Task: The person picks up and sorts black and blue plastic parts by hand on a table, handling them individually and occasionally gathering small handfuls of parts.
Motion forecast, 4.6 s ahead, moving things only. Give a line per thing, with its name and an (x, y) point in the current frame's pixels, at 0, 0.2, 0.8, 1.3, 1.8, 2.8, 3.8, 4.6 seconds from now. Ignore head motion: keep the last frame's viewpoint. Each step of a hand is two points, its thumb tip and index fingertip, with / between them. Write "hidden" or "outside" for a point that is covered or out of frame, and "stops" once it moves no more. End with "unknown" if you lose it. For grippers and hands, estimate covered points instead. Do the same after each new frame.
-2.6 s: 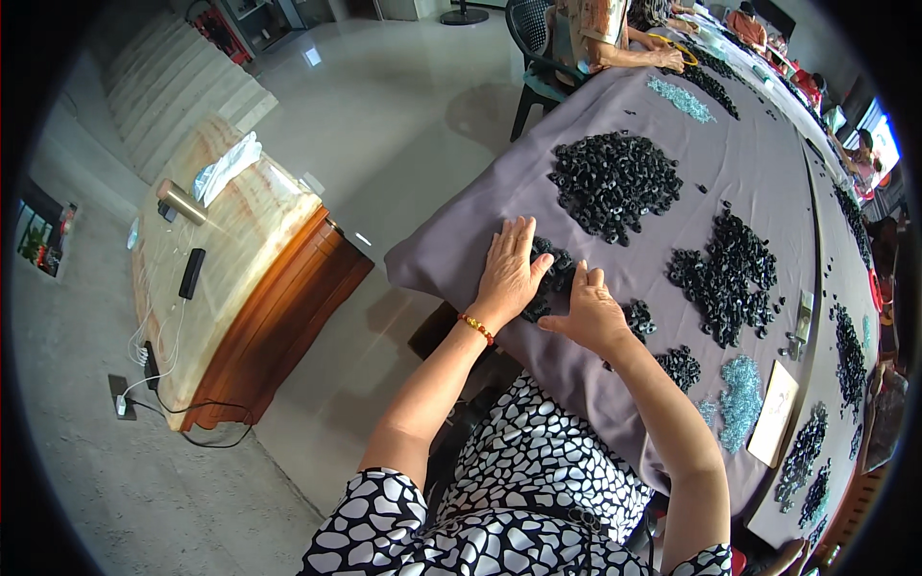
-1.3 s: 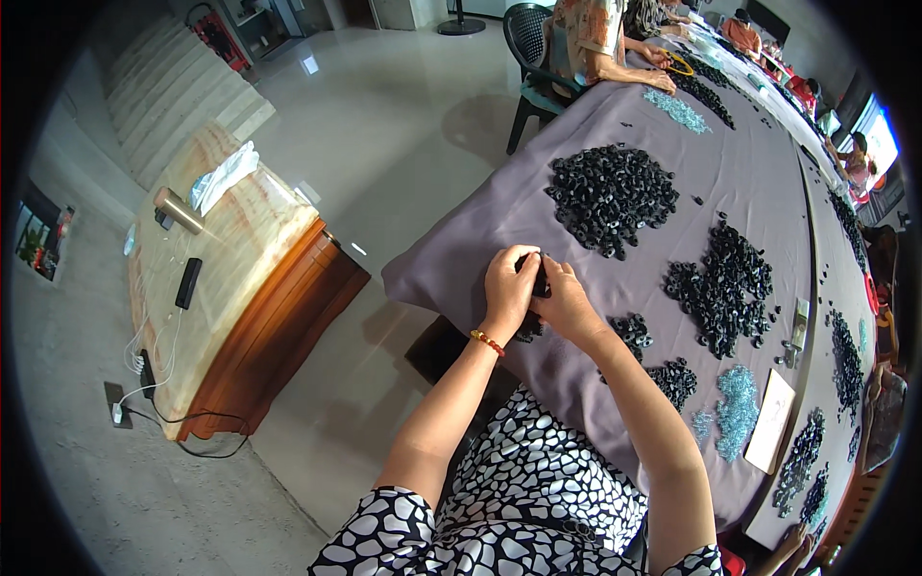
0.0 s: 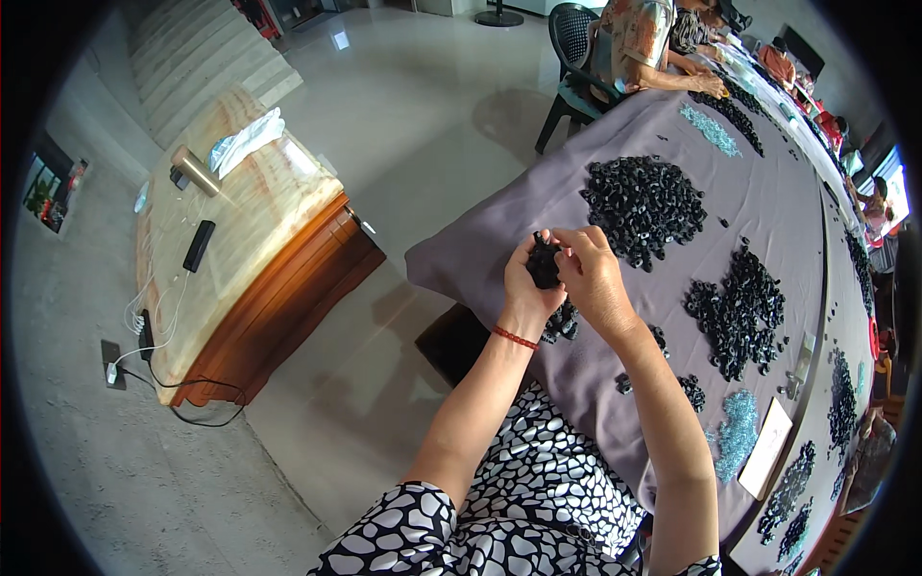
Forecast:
first handful of black plastic parts: (543, 264) (540, 262) (435, 315) (441, 368) (454, 369) hidden hidden hidden
second handful of black plastic parts: (559, 323) (559, 323) (559, 323) (559, 323) (559, 323) (559, 323) hidden (562, 291)
left hand: (533, 232)/(545, 231) (528, 232)/(541, 229) (427, 281)/(435, 279) (438, 341)/(446, 343) (452, 350)/(460, 350) (440, 338)/(445, 341) (582, 257)/(582, 248) (573, 249)/(579, 243)
right hand: (562, 254)/(555, 228) (561, 256)/(552, 235) (458, 307)/(444, 291) (458, 368)/(447, 352) (460, 375)/(450, 359) (567, 373)/(553, 368) (548, 297)/(586, 257) (546, 292)/(582, 251)

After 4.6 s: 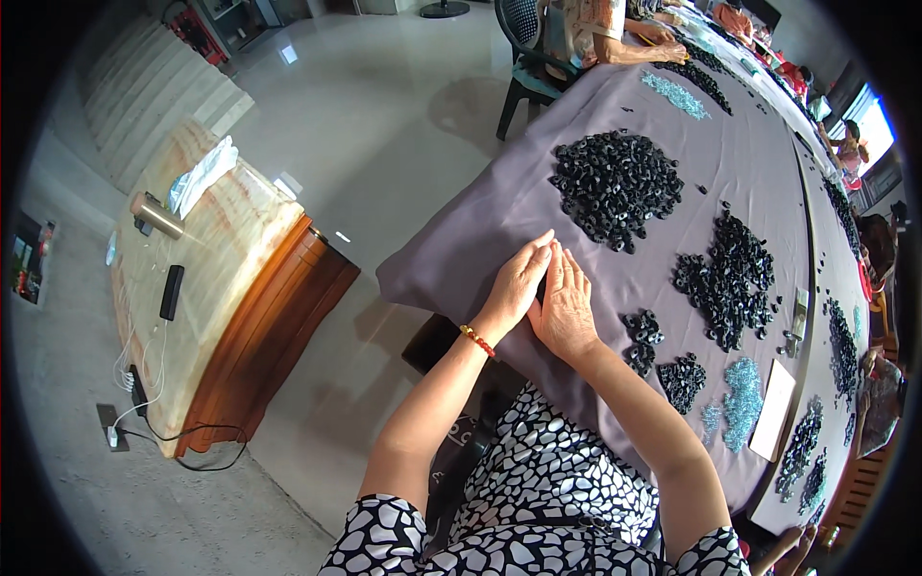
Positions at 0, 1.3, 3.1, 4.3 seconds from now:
second handful of black plastic parts: (542, 288) hidden (518, 280) (492, 277)
left hand: (548, 242)/(553, 233) (515, 257)/(531, 244) (498, 252)/(511, 243) (470, 249)/(478, 234)
right hand: (525, 290)/(557, 241) (537, 258)/(546, 271) (592, 205)/(573, 215) (531, 316)/(544, 317)

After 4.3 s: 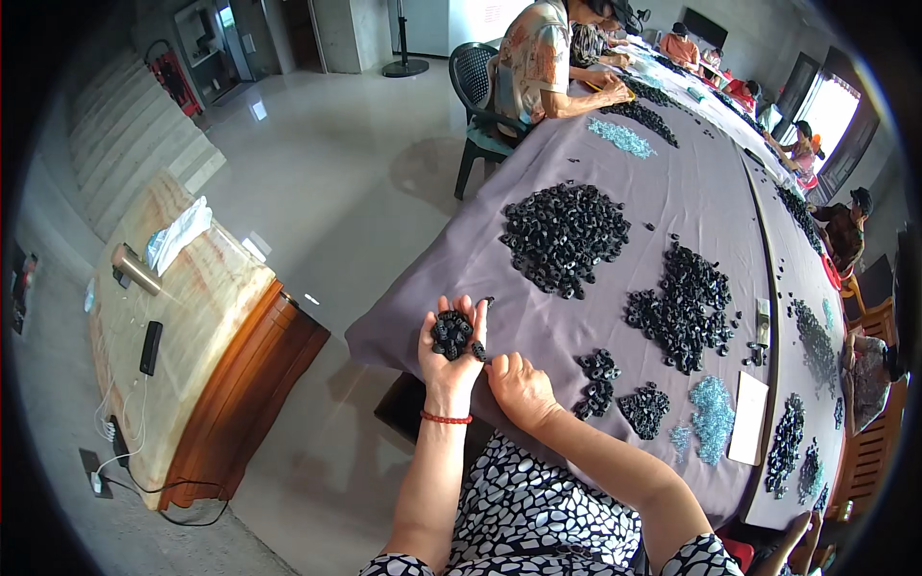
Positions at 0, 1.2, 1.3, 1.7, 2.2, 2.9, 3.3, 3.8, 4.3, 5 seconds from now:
second handful of black plastic parts: (452, 334) (445, 348) (444, 349) (433, 351) (383, 388) (415, 413) hidden hidden hidden hidden
left hand: (430, 309)/(437, 295) (425, 322)/(430, 309) (424, 323)/(429, 310) (413, 325)/(417, 312) (362, 362)/(369, 351) (386, 399)/(398, 404) (389, 404)/(392, 403) (597, 422)/(606, 411) (589, 409)/(593, 403) (591, 411)/(594, 402)
right hand: (492, 367)/(505, 367) (492, 375)/(507, 375) (493, 370)/(508, 373) (514, 302)/(512, 313) (490, 302)/(507, 296) (437, 415)/(440, 415) (533, 469)/(518, 470) (611, 467)/(603, 457) (643, 435)/(648, 423) (639, 428)/(645, 420)

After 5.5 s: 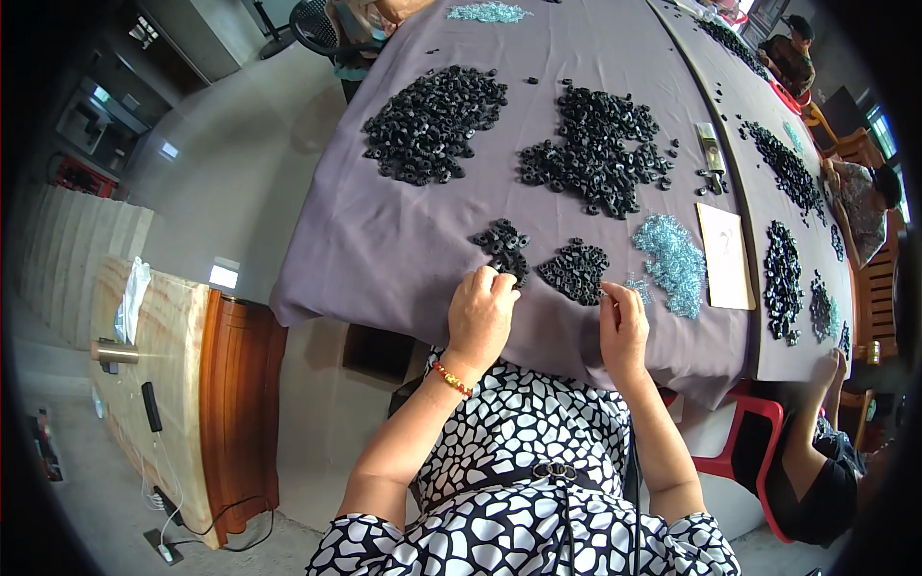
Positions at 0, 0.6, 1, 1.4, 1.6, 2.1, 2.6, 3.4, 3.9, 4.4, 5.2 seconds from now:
left hand: (517, 290)/(512, 279) (521, 289)/(515, 281) (579, 329)/(584, 315) (577, 334)/(581, 325) (577, 336)/(581, 325) (576, 334)/(579, 326) (575, 330)/(576, 323) (569, 315)/(568, 311) (558, 311)/(561, 303) (558, 311)/(562, 299) (533, 281)/(520, 276)
right hand: (606, 297)/(607, 284) (599, 299)/(600, 291) (602, 304)/(603, 294) (635, 279)/(635, 265) (632, 278)/(633, 267) (631, 274)/(639, 273) (628, 280)/(632, 274) (580, 312)/(582, 304) (580, 313)/(582, 304) (591, 309)/(589, 301) (588, 312)/(586, 305)

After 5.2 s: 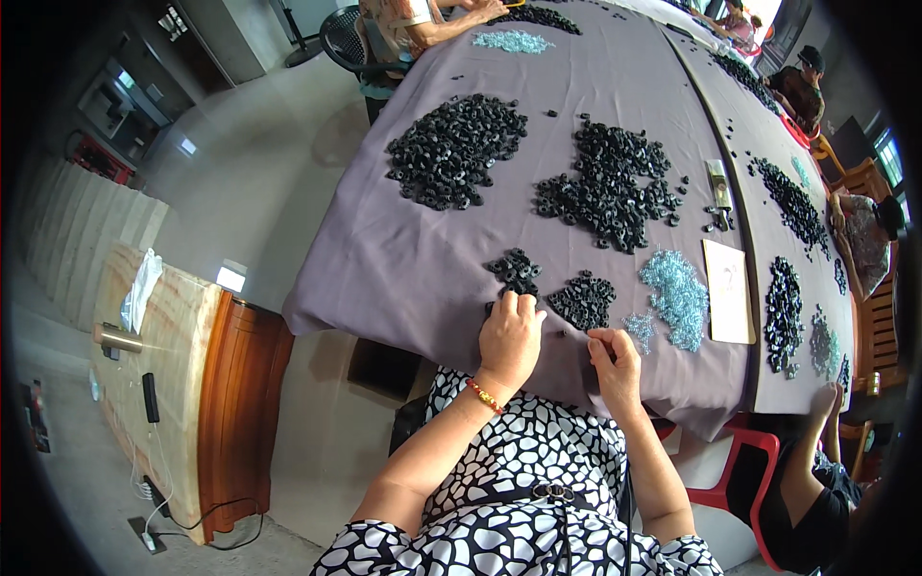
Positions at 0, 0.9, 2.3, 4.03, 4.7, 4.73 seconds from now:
left hand: (542, 308)/(530, 304) (531, 312)/(524, 309) (558, 345)/(571, 338) (565, 355)/(569, 342) stops
right hand: (592, 341)/(591, 334) (590, 337)/(590, 338) (581, 351)/(583, 342) stops

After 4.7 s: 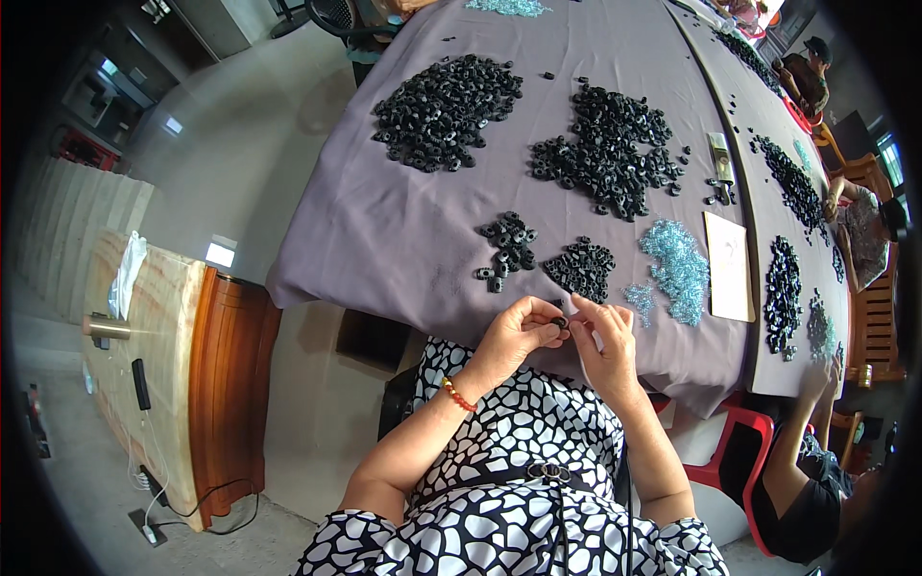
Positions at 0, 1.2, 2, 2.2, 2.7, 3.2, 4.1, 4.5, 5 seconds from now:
right hand: (575, 321)/(575, 299) (574, 322)/(569, 301) (588, 310)/(588, 300) (583, 311)/(584, 303) (580, 308)/(578, 303) (580, 308)/(580, 309) (580, 310)/(582, 322) (581, 312)/(584, 326) (584, 311)/(586, 330)

